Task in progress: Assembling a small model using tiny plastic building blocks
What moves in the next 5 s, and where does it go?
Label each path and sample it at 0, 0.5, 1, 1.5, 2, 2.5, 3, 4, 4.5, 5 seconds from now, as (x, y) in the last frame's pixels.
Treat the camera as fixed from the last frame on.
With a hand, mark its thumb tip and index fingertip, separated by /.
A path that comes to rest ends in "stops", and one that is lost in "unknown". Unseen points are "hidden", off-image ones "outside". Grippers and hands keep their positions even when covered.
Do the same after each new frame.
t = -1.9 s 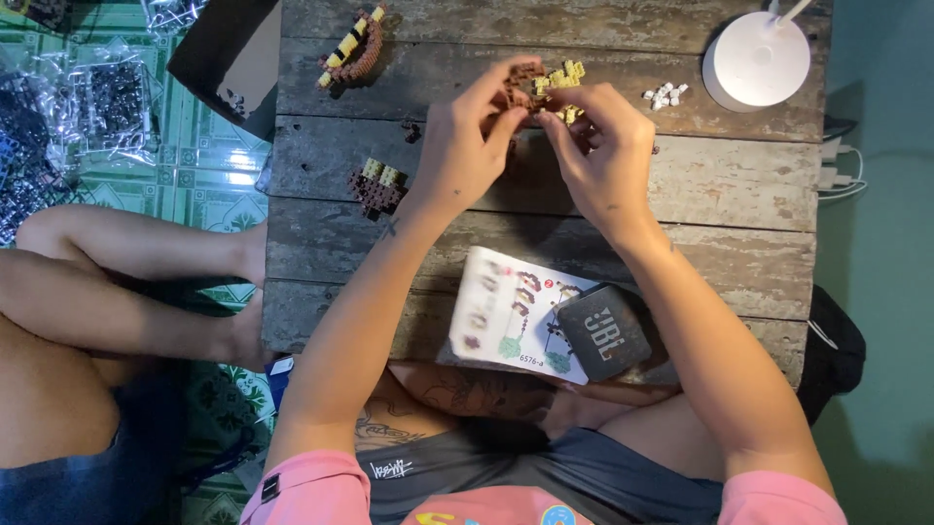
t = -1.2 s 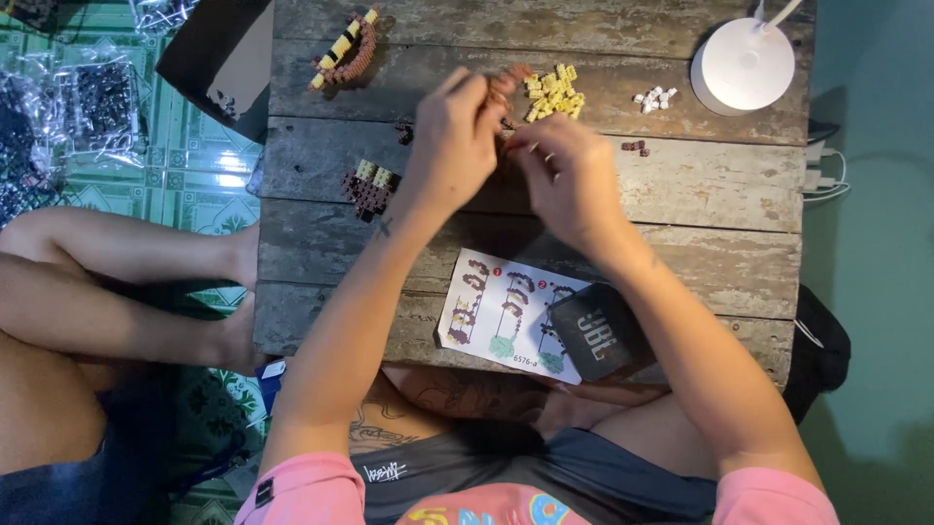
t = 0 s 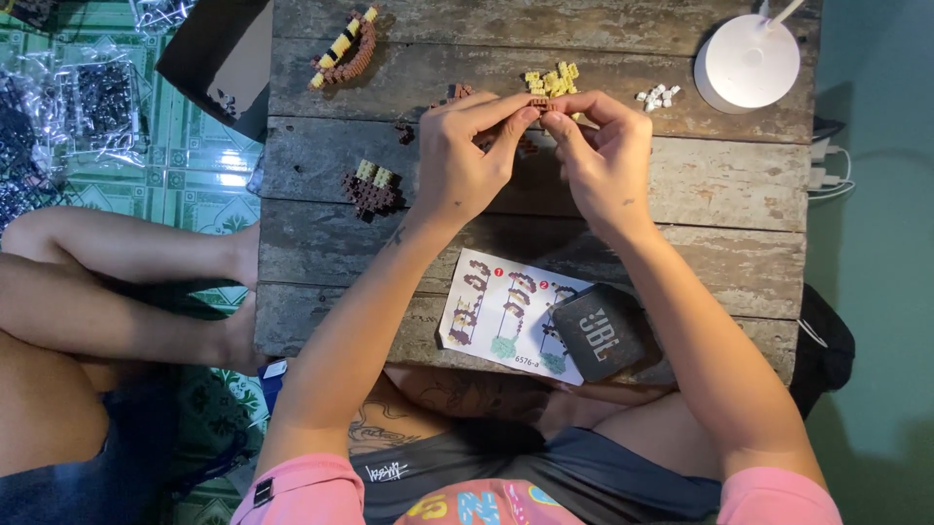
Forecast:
brown block assembly with yellow plates added: (540, 106) (540, 106) (490, 78) (506, 90) (479, 70) (513, 95) (499, 93) (504, 98) (524, 107) (504, 106)
left hand: (533, 109)/(537, 96) (535, 109)/(535, 95) (498, 81)/(497, 59) (515, 97)/(519, 75) (490, 72)/(497, 60) (526, 109)/(531, 70) (513, 100)/(514, 66) (515, 93)/(520, 83) (518, 113)/(524, 96) (503, 103)/(519, 67)
right hand: (546, 109)/(547, 117) (547, 111)/(544, 117) (508, 149)/(510, 143) (541, 107)/(550, 71) (505, 151)/(502, 138) (542, 107)/(542, 107) (533, 111)/(538, 85) (521, 124)/(528, 114) (541, 107)/(541, 88) (500, 151)/(503, 138)

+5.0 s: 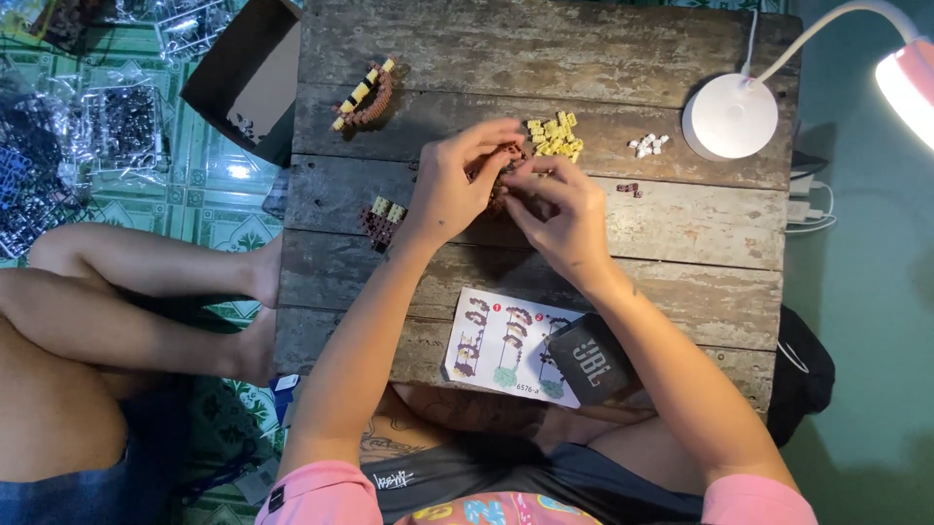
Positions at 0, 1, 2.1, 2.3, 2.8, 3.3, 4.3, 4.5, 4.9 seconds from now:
brown block assembly with yellow plates added: (509, 153) (523, 164) hidden hidden hidden (533, 134) (556, 163) (554, 163) (513, 132)
stepped brown and yellow block assembly: (382, 223) (382, 223) (389, 221) (390, 221) (433, 205) hidden hidden hidden hidden
left hand: (508, 150)/(523, 120) (513, 156)/(527, 153) (414, 140)/(423, 140) (379, 198)/(374, 184) (450, 223)/(435, 170) (546, 145)/(546, 99) (535, 163)/(562, 143) (535, 166)/(562, 144) (512, 136)/(506, 108)
right hand: (505, 191)/(507, 180) (526, 167)/(527, 158) (546, 190)/(536, 185) (530, 197)/(519, 195) (508, 197)/(503, 194) (560, 160)/(570, 140) (554, 163)/(563, 161) (553, 160)/(562, 159) (515, 203)/(516, 189)

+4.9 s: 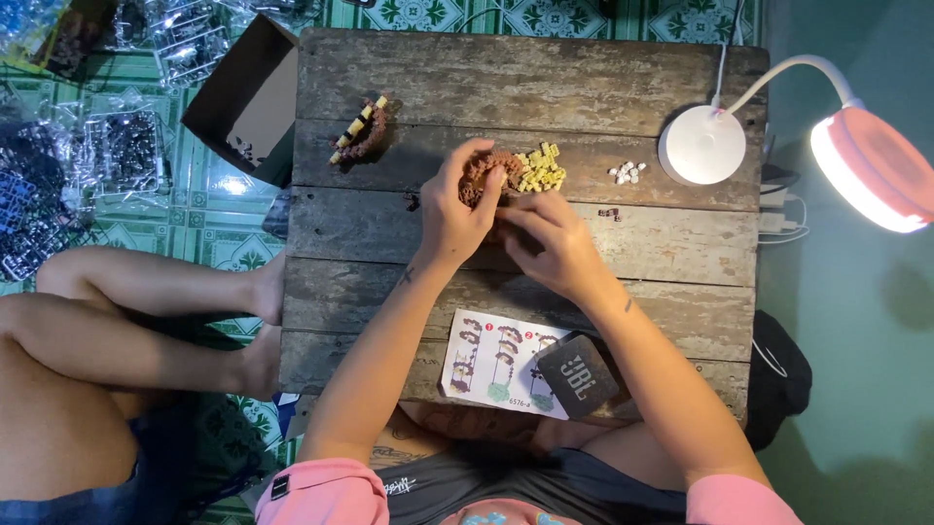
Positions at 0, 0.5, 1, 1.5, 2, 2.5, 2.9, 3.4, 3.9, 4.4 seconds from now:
brown block assembly with yellow plates added: (498, 165) (525, 189) (529, 190) (528, 184) (530, 185) (505, 205) (500, 209) (510, 191) (509, 187) (483, 171)
left hand: (497, 168)/(491, 143) (519, 188)/(533, 177) (524, 193)/(536, 179) (527, 190)/(536, 176) (528, 196)/(544, 154) (412, 197)/(418, 188) (455, 202)/(453, 199) (513, 186)/(521, 174) (506, 206)/(525, 167) (491, 180)/(501, 141)
right hand: (502, 228)/(502, 216) (534, 195)/(542, 184) (538, 191)/(534, 182) (542, 187)/(533, 177) (540, 187)/(536, 162) (530, 202)/(527, 204) (527, 209)/(522, 210) (520, 196)/(524, 191) (527, 193)/(529, 187) (494, 212)/(499, 206)

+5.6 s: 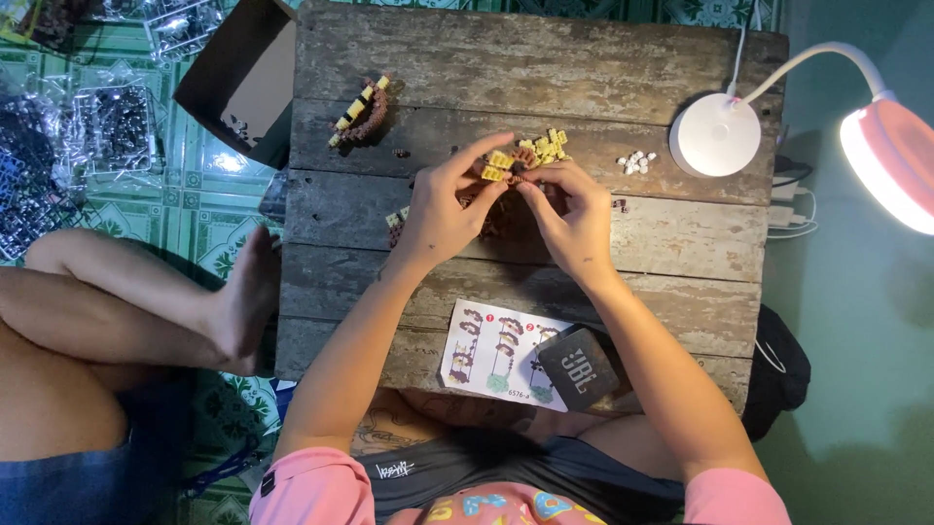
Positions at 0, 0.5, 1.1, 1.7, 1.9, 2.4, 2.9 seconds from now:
brown block assembly with yellow plates added: (505, 165) (486, 147) (503, 164) (494, 166) (482, 154) (494, 160) (511, 172)
left hand: (504, 181)/(516, 130) (491, 161)/(492, 149) (504, 176)/(494, 182) (508, 178)/(500, 161) (497, 168)/(493, 160) (511, 169)/(496, 171) (508, 186)/(525, 153)
right hand: (520, 182)/(520, 176) (493, 208)/(499, 193) (506, 197)/(505, 197) (518, 183)/(522, 177) (495, 203)/(496, 197) (509, 183)/(513, 176) (525, 178)/(536, 150)

